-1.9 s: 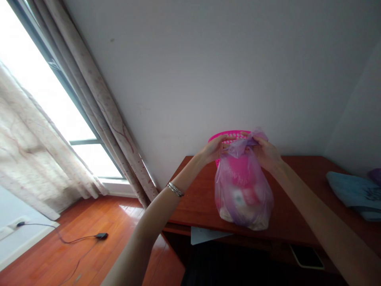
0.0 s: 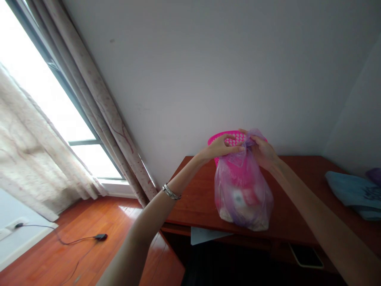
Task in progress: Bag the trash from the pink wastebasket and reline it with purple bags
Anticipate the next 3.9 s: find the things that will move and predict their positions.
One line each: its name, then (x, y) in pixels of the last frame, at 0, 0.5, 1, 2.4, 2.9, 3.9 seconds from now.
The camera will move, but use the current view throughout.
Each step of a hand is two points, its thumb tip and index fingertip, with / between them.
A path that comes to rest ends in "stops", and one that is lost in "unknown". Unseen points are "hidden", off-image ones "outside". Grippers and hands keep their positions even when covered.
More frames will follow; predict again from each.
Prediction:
right hand: (248, 136)/(240, 130) (248, 136)/(239, 129) (247, 135)/(240, 128) (254, 134)/(246, 131) stops

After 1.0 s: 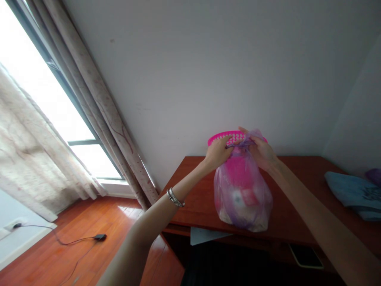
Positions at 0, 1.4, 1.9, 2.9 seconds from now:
right hand: (247, 136)/(239, 128) (253, 134)/(245, 131) stops

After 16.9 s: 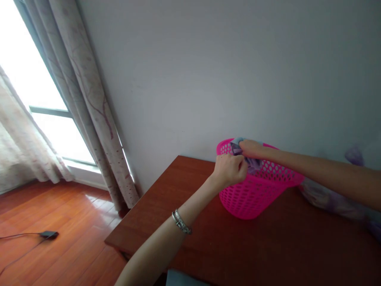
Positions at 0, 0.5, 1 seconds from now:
blue patterned towel: (246, 159) (250, 173) (255, 192)

